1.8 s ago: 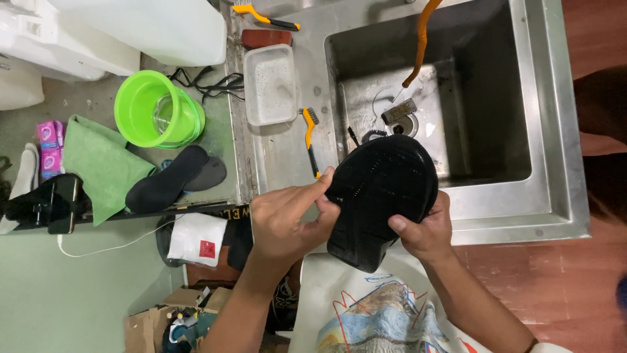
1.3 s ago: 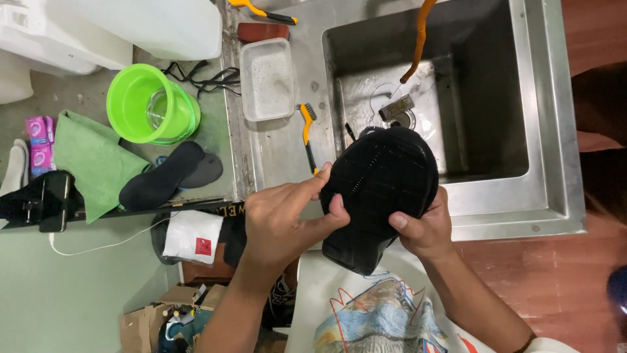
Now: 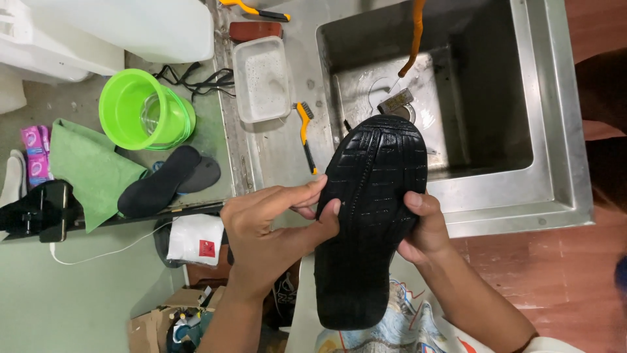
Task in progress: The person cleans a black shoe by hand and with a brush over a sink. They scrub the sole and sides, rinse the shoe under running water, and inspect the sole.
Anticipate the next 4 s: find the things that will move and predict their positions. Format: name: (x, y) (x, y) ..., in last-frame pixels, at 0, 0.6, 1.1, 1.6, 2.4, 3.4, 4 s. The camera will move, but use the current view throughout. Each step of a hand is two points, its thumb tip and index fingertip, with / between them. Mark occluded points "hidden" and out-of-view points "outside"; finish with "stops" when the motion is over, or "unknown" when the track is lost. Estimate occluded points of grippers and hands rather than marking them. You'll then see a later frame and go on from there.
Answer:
black shoe: (368, 218) (375, 231) (380, 236) (382, 193) (369, 183) (349, 219) (329, 218)
left hand: (338, 200)/(325, 182) (346, 209)/(328, 188) (360, 224)/(340, 204) (372, 245)/(349, 238) (341, 222)/(318, 219) (319, 228)/(330, 220) (324, 208)/(331, 202)
right hand: (405, 196)/(376, 171) (422, 193)/(373, 175) (427, 195)/(377, 175) (429, 168)/(400, 147) (414, 170)/(387, 140) (396, 142)/(389, 147) (383, 148)/(381, 150)

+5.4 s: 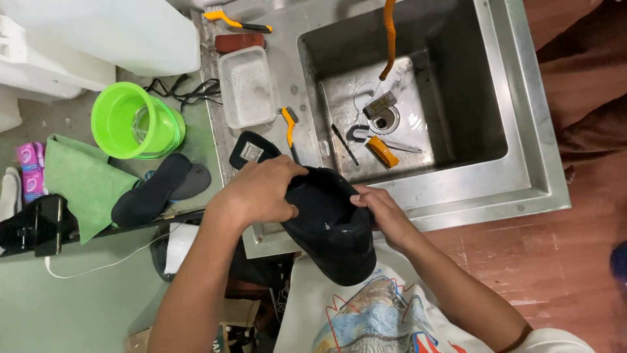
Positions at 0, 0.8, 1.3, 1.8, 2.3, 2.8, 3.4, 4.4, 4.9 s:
black shoe: (321, 218) (320, 165) (330, 194) (314, 187) (301, 185) (301, 188) stops
left hand: (293, 212)/(301, 170) (330, 187)/(333, 167) (299, 207)/(306, 191) (276, 184)/(264, 155) (271, 173)/(269, 153) (276, 177)/(269, 157) (284, 185)/(273, 164) stops
right hand: (347, 193)/(343, 185) (337, 199)/(355, 157) (365, 157)/(359, 149) (317, 181)/(314, 160) (319, 190)/(302, 177) (311, 203)/(302, 204) (313, 205)/(307, 204) (306, 214)/(301, 211) (308, 214)/(302, 211)

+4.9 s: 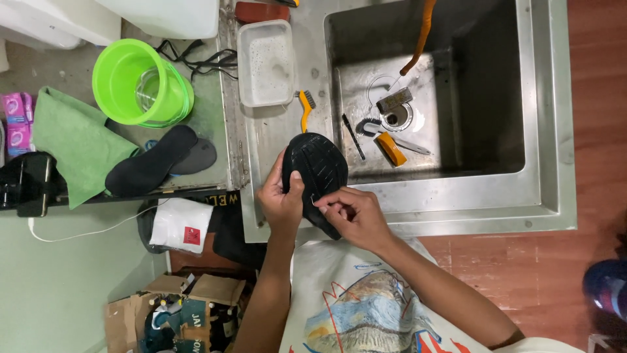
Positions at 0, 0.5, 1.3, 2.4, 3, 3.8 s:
black shoe: (316, 181) (318, 183) (327, 185) (339, 183) (344, 183) (323, 181)
left hand: (294, 175)/(287, 155) (296, 174)/(288, 151) (310, 178)/(299, 153) (324, 181)/(314, 154) (333, 177)/(322, 151) (306, 174)/(293, 153)
right hand: (322, 207)/(317, 204) (323, 206)/(318, 203) (346, 192)/(341, 194) (348, 201)/(346, 200) (364, 198)/(359, 205) (339, 201)/(335, 197)

